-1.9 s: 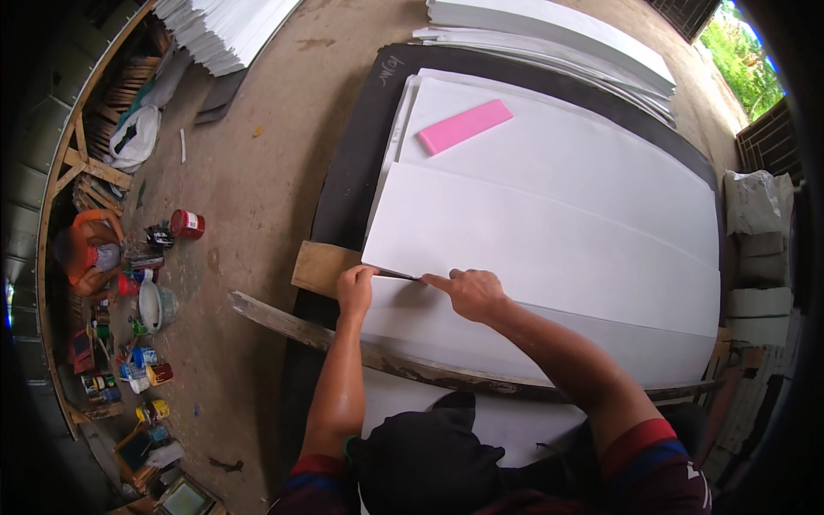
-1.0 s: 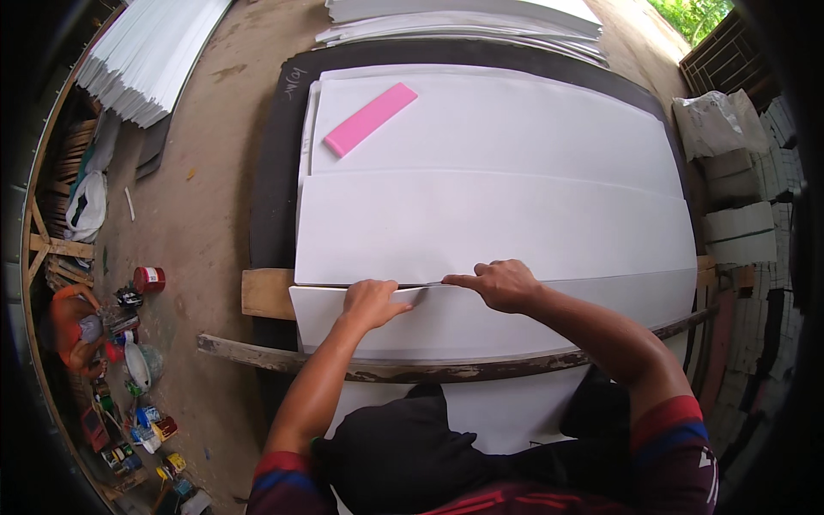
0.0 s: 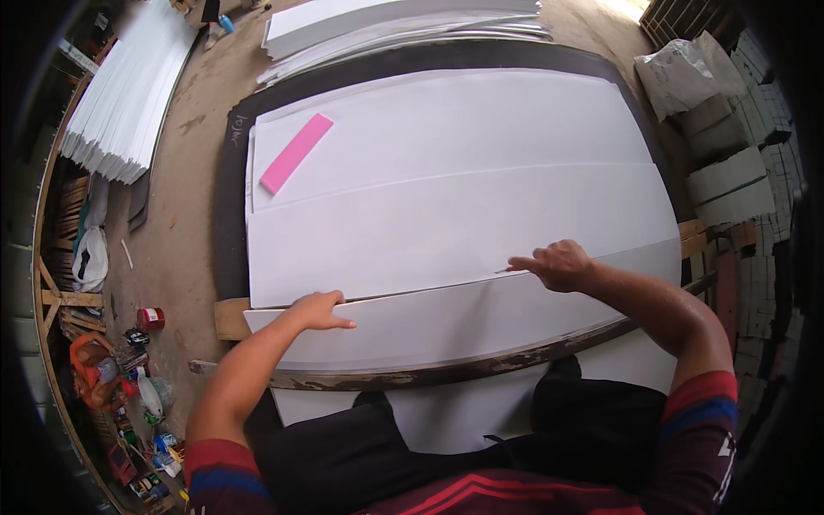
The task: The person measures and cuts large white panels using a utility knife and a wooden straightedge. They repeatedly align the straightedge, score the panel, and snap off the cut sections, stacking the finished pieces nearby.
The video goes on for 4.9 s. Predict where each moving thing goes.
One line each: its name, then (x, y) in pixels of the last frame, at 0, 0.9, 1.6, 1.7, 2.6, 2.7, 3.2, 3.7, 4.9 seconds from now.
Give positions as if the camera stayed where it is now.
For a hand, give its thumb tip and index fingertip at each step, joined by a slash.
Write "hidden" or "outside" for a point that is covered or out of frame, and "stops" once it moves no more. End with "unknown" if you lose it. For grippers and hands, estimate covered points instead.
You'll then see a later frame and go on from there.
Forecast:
red utility knife: (515, 268) (562, 268) (602, 252) (616, 241) (596, 260) (596, 261) (631, 251) (650, 244) (676, 239)
large white sheet: (463, 402) (521, 391) (543, 370) (549, 367) (617, 354) (619, 355) (630, 355) (642, 343) (652, 339)
left hand: (357, 326)/(340, 306) (466, 319)/(433, 316) (475, 315)/(444, 302) (505, 310)/(473, 295) (562, 289)/(545, 289) (563, 289)/(545, 289) (563, 289)/(541, 289) (605, 280)/(582, 268) (605, 284)/(590, 279)
right hand: (536, 268)/(520, 264) (575, 266)/(552, 269) (613, 250)/(595, 250) (625, 242)/(610, 237) (602, 263)/(584, 263) (600, 264)/(583, 264) (635, 250)/(624, 252) (653, 245)/(647, 244) (678, 242)/(677, 241)

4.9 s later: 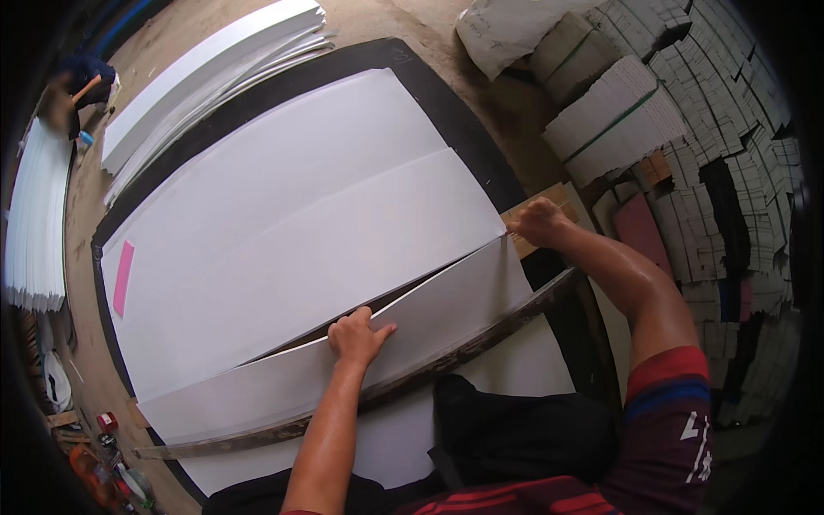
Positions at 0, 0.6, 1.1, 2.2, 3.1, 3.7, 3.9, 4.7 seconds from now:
red utility knife: (514, 229) (465, 239) (275, 403) (281, 411) hidden hidden hidden hidden
long narrow white panel: (322, 264) (322, 264) (322, 264) (260, 259) (211, 229) (212, 164) (222, 175) (182, 127)
large white sheet: (393, 425) (348, 458) (283, 480) stops
left hand: (394, 329)/(368, 330) (335, 350)/(327, 317) (250, 386)/(231, 355) (209, 360)/(184, 344) (130, 319)/(130, 296) (136, 257)/(137, 229) (152, 250)/(156, 225) (106, 168)/(119, 150)
right hand: (523, 230)/(524, 228) (486, 240)/(488, 231) (297, 402)/(294, 388) (280, 286)/(281, 271) (256, 204)/(233, 195) (260, 125)/(239, 118) (273, 138)/(259, 132) (266, 91)/(252, 88)

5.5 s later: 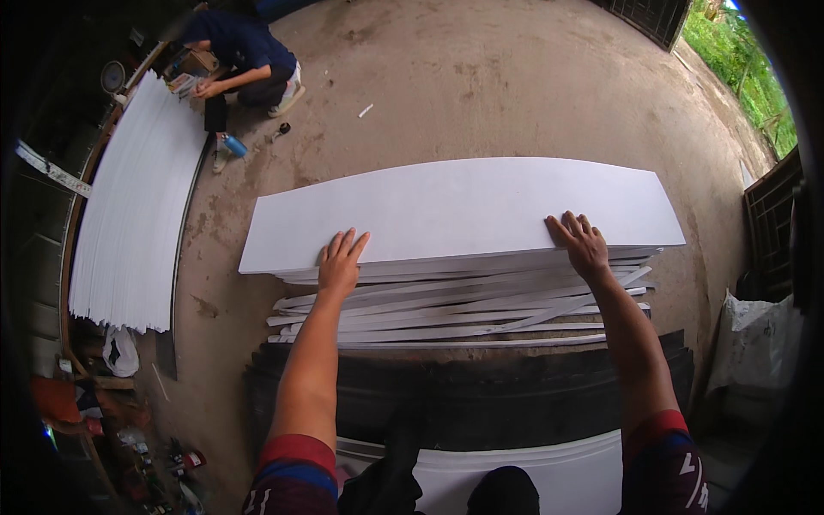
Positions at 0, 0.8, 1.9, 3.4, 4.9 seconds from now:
long narrow white panel: (463, 210) (456, 217) (256, 433) stops
left hand: (350, 264)/(367, 237) (378, 279)/(377, 244) (507, 349)/(531, 320) outside outside
right hand: (572, 242)/(552, 221) (552, 266)/(543, 229) (546, 351)/(567, 326) outside outside

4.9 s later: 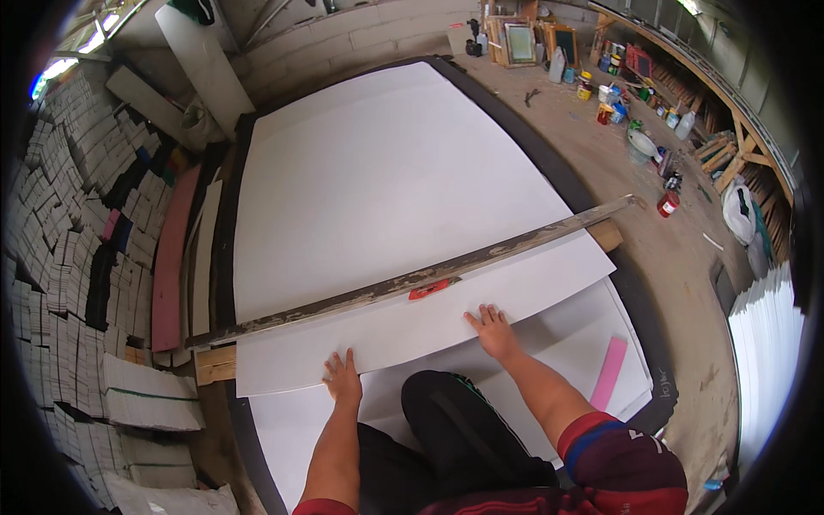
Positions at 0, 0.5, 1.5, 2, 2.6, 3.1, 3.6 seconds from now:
large white sheet: (393, 212) (401, 229) (392, 235) (376, 232) (407, 218) (414, 214) (425, 222)
long worn wooden straightedge: (418, 278) (418, 278) (407, 285) (413, 233) stops
left hand: (352, 374)/(347, 349) (367, 396)/(370, 372) (420, 422)/(394, 390) (422, 413)/(398, 379) (385, 396)/(383, 370) (376, 401)/(376, 375) (395, 374)/(377, 358)
right hand: (482, 329)/(468, 312) (491, 351)/(476, 334) (462, 264)/(450, 247) (499, 282)/(501, 261) (511, 347)/(494, 332) (505, 357)/(489, 341) (509, 367)/(508, 347)

